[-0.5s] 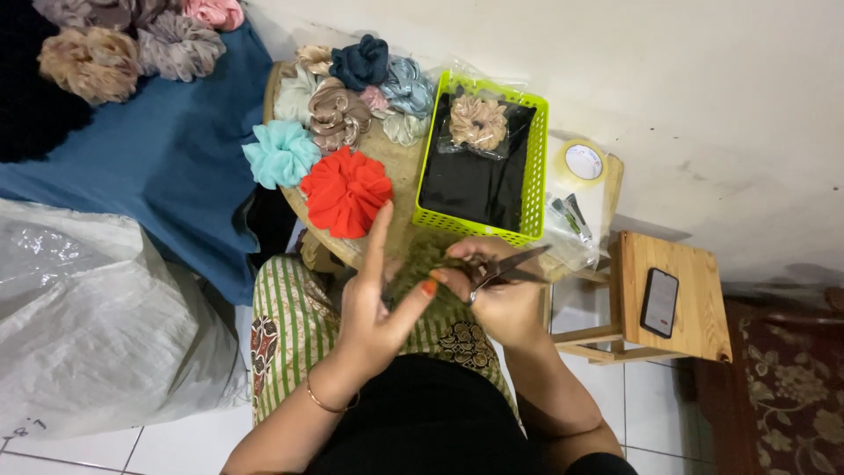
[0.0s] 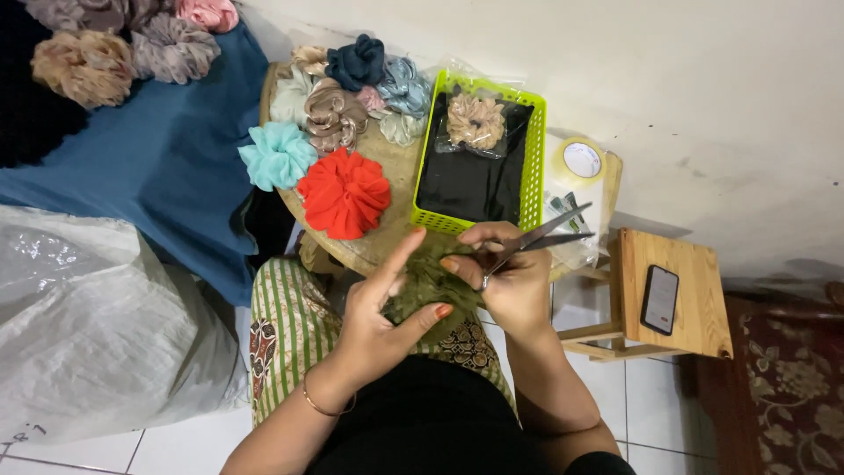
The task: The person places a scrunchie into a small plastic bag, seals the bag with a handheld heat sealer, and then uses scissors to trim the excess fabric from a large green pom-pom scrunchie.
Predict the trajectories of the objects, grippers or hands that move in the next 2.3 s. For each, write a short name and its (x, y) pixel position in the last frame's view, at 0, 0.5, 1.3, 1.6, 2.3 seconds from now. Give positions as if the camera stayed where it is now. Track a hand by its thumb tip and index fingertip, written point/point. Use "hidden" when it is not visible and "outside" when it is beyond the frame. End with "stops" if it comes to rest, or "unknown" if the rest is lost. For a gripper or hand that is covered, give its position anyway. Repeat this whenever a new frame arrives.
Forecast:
metal scissors: (522, 243) (498, 277) (505, 289) (495, 300) (467, 291)
left hand: (451, 312)/(424, 230) (435, 303)/(411, 229) (421, 293)/(427, 264) (413, 292)/(415, 257) (430, 295)/(428, 255)
right hand: (438, 264)/(459, 245) (429, 281)/(447, 245) (464, 295)/(480, 266) (468, 331)/(478, 278) (444, 291)/(467, 260)

